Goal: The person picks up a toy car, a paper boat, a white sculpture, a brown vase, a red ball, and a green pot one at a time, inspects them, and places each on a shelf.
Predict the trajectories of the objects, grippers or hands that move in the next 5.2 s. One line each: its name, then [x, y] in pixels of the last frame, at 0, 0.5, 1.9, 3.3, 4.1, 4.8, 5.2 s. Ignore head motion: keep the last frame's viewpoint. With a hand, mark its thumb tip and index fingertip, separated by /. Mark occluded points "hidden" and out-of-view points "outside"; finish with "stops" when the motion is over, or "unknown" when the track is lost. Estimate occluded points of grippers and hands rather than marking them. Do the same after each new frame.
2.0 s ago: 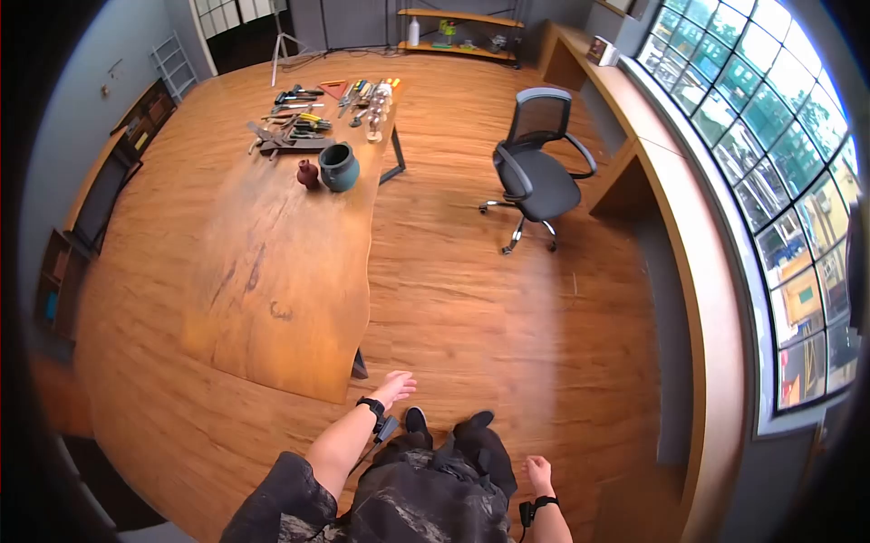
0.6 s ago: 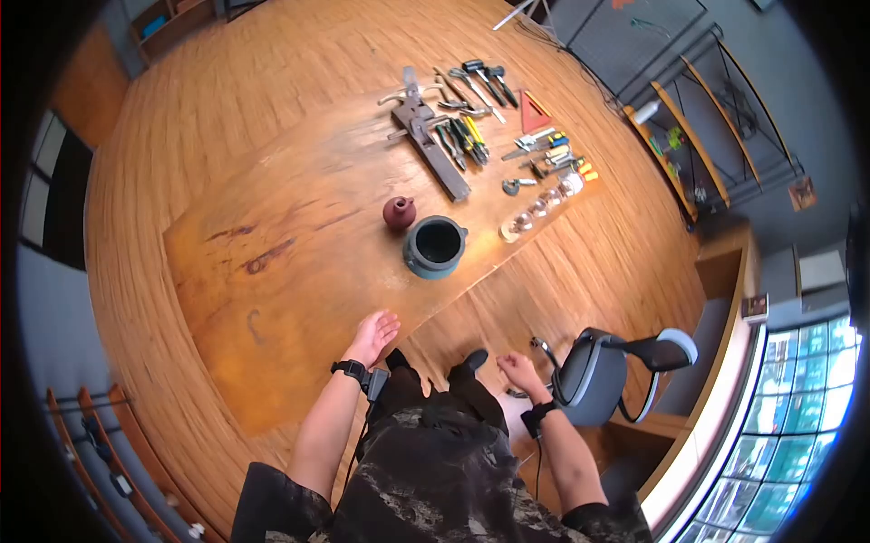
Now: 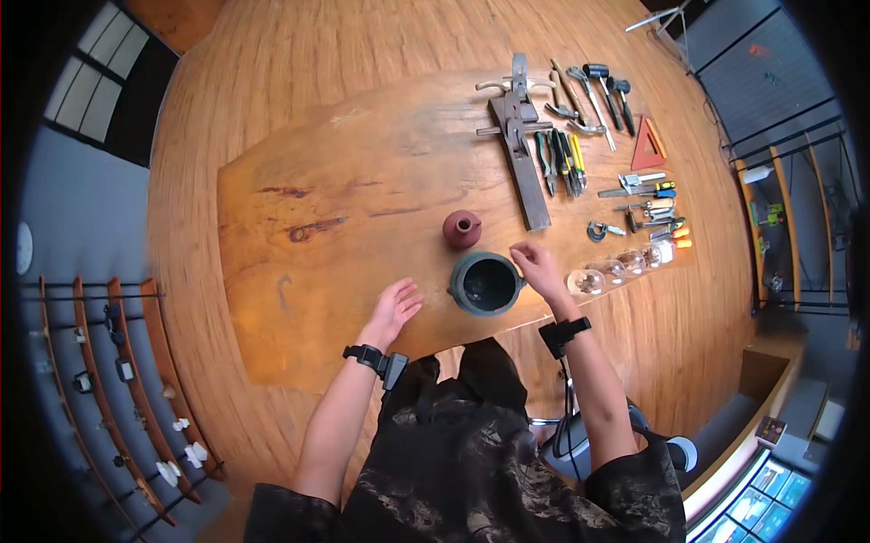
small dark red vase: [462, 229] [461, 229] [360, 527] [227, 500] [136, 409] [112, 379] [107, 371]
left hand: [400, 280]/[408, 278] [479, 210]/[454, 209] outside/[349, 535] [217, 512]/[221, 505] [121, 418]/[128, 409] [100, 381]/[108, 382] [97, 378]/[106, 374]
right hand: [513, 252]/[513, 251] [481, 215]/[475, 211] outside/[344, 531] [222, 516]/[214, 504] [132, 420]/[129, 402] [103, 382]/[106, 379] [102, 378]/[104, 371]

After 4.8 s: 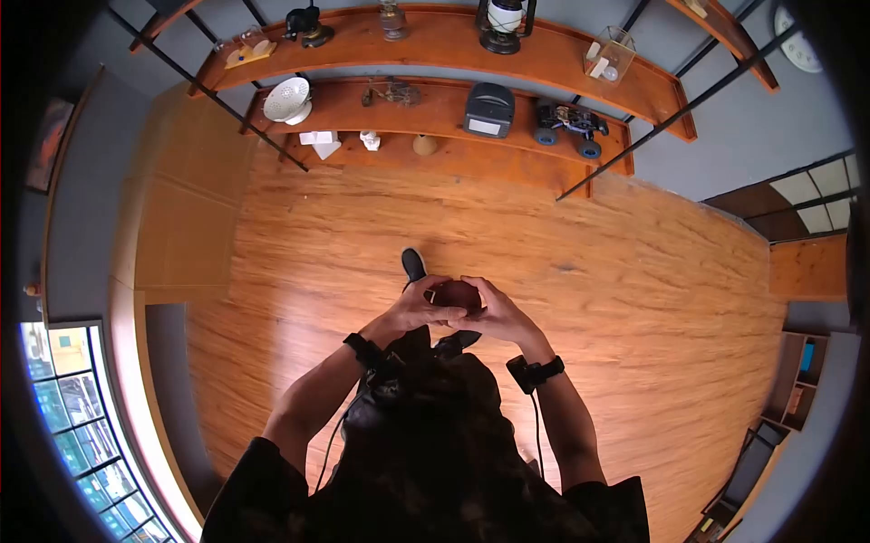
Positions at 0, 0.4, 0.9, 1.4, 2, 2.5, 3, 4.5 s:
small dark red vase: [457, 297] [482, 235] [475, 193] [477, 200] [464, 175] [480, 160] [491, 151] [486, 148]
left hand: [461, 314]/[452, 284] [476, 226]/[477, 218] [471, 175]/[461, 187] [471, 189]/[467, 201] [450, 171]/[449, 177] [460, 158]/[471, 162] [469, 151]/[478, 154] [471, 148]/[476, 150]
right hand: [456, 323]/[462, 281] [471, 239]/[487, 215] [470, 184]/[477, 179] [472, 196]/[478, 191] [464, 171]/[464, 171] [481, 151]/[484, 154] [494, 141]/[495, 145] [488, 140]/[491, 144]

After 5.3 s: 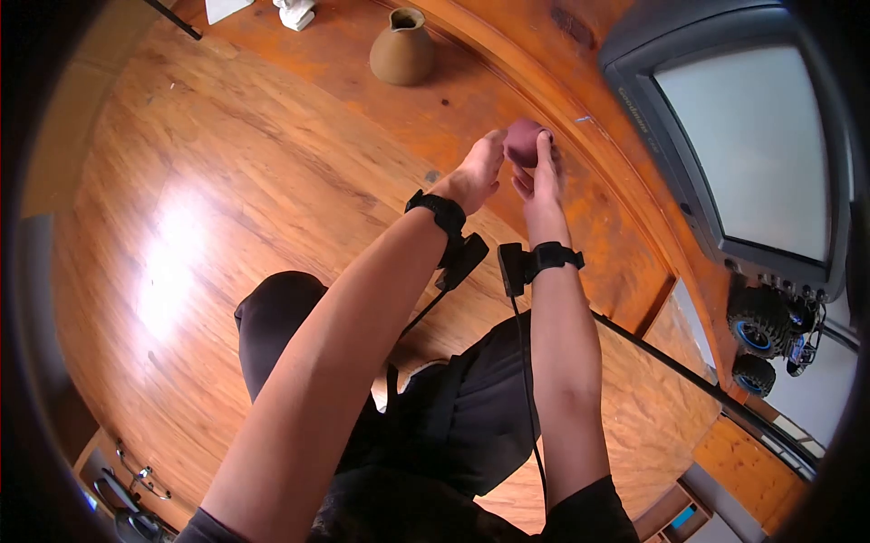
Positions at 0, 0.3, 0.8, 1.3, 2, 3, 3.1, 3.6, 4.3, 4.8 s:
small dark red vase: [525, 143] [525, 144] [506, 143] stops
left hand: [504, 129]/[517, 148] [446, 101]/[455, 122] [361, 108]/[401, 116] [127, 333]/[142, 297] outside/[199, 528] unknown
right hand: [544, 134]/[542, 145] [553, 130]/[558, 142] [458, 73]/[455, 70] [133, 310]/[140, 291] [212, 540]/[205, 533] unknown

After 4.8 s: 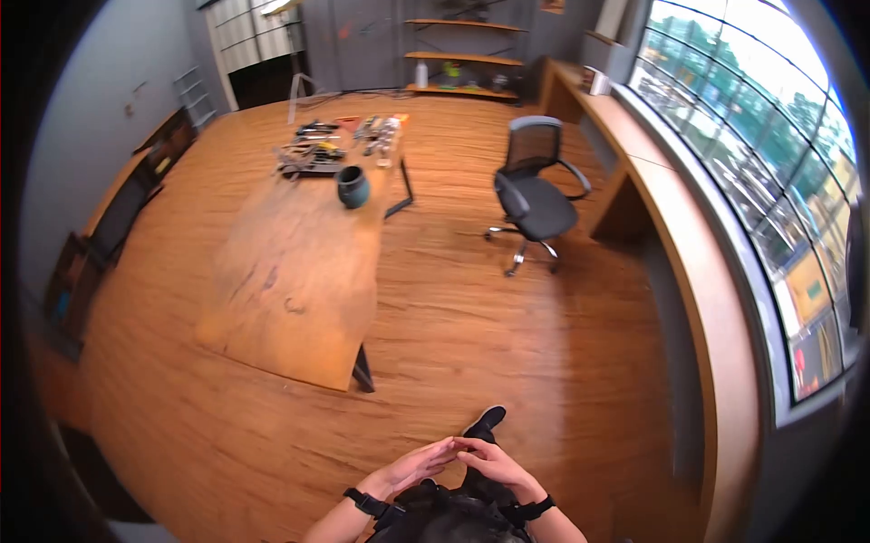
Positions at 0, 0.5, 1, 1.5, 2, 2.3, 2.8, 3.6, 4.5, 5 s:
green ceramic pot with handles: [352, 187] [352, 187] [352, 187] [352, 187] [351, 184] [351, 195] [349, 184] [355, 189] [369, 200] [450, 245]
left hand: [440, 445]/[454, 440] [474, 305]/[480, 308] [471, 225]/[478, 233] [424, 167]/[433, 172] [351, 173]/[343, 183] [346, 181]/[338, 192] [346, 169]/[340, 179] [341, 184]/[337, 197] [376, 187]/[367, 207] [470, 223]/[477, 250]
right hand: [459, 454]/[454, 440] [495, 309]/[482, 307] [484, 229]/[479, 232] [435, 169]/[433, 174] [385, 166]/[382, 172] [372, 158]/[371, 164] [354, 161]/[354, 165] [354, 178]/[357, 181] [370, 178]/[353, 185] [445, 213]/[426, 231]

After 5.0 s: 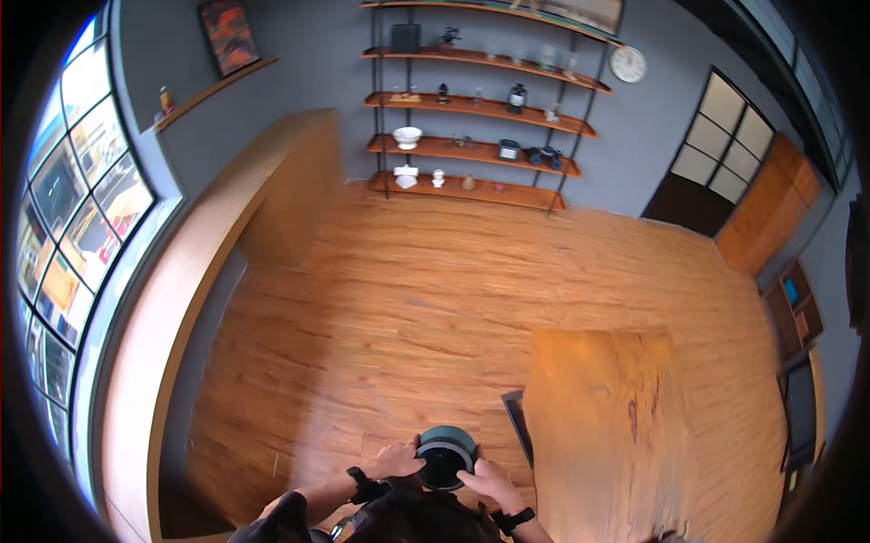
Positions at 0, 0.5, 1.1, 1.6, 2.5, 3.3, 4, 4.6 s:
green ceramic pot with handles: [444, 456] [379, 387] [410, 287] [473, 237] [535, 190] [555, 176] [549, 197] [529, 197]
left hand: [423, 461]/[414, 435] [352, 384]/[342, 368] [402, 279]/[386, 278] [466, 214]/[456, 218] [534, 169]/[527, 173] [552, 154]/[545, 160] [544, 183]/[537, 188] [528, 190]/[522, 191]
right hand: [458, 472]/[480, 458] [384, 388]/[404, 364] [429, 267]/[433, 255] [487, 217]/[495, 219] [549, 180]/[552, 182] [564, 165]/[564, 166] [554, 186]/[551, 187] [536, 194]/[535, 192]

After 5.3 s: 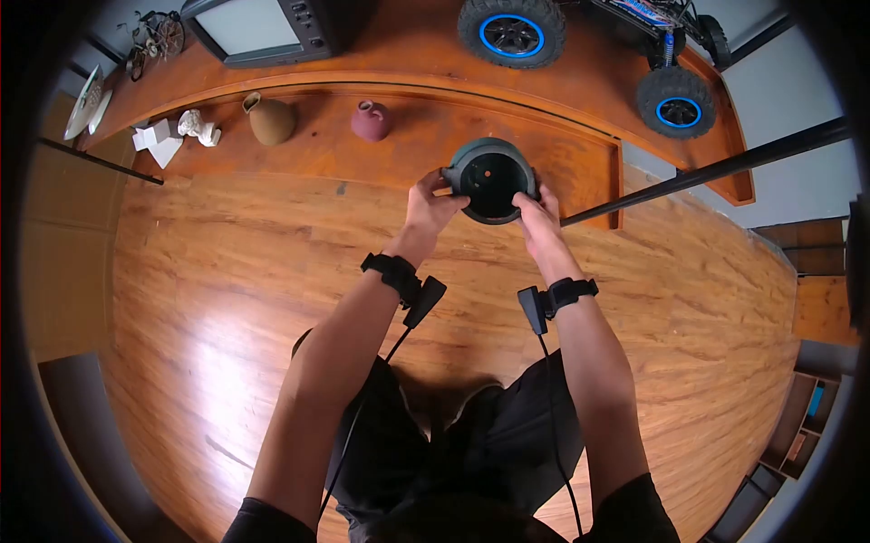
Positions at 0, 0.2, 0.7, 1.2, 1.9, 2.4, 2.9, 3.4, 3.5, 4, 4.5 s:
green ceramic pot with handles: [491, 181] [487, 177] [485, 177] [485, 173] [485, 172] [493, 158] [492, 153] [493, 154] [493, 154] [495, 149] [495, 146]
left hand: [468, 197]/[460, 179] [465, 200]/[439, 167] [466, 199]/[434, 166] [467, 194]/[439, 161] [467, 190]/[442, 160] [472, 173]/[452, 154] [452, 159]/[448, 157] [448, 166]/[453, 169] [455, 165]/[468, 167] [464, 154]/[479, 155] [462, 149]/[478, 150]
right hand: [515, 197]/[528, 176] [511, 195]/[526, 176] [509, 192]/[523, 170] [507, 190]/[520, 169] [506, 187]/[521, 168] [508, 166]/[526, 163] [511, 148]/[523, 157] [498, 158]/[508, 168] [501, 160]/[509, 167] [502, 157]/[513, 159] [502, 155]/[517, 158]

